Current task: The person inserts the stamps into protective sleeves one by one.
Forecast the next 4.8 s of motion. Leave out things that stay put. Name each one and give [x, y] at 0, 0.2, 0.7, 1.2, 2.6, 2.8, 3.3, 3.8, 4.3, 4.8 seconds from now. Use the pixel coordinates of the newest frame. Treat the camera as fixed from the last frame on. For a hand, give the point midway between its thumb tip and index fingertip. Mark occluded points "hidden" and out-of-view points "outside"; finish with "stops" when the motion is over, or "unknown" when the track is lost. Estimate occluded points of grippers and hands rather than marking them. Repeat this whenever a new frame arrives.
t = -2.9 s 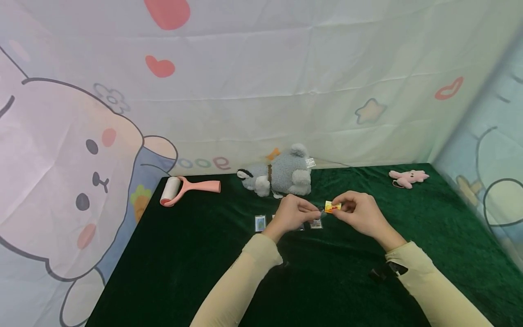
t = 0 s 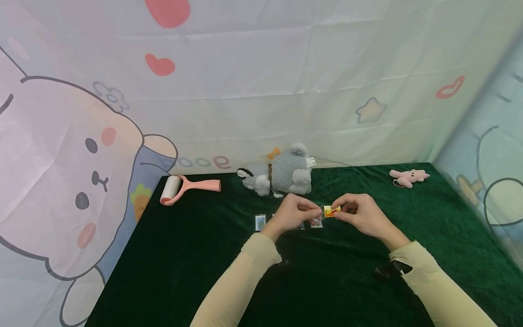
clear plastic stamp sleeve: [322, 213] [322, 214] [319, 214] [317, 216] [322, 215] [322, 216] [323, 216] [324, 218] [327, 215] [332, 217]
right hand: [327, 209] [326, 208] [324, 211] [324, 212] [326, 206] [324, 206] [324, 207] [324, 206] [333, 199] [335, 200]

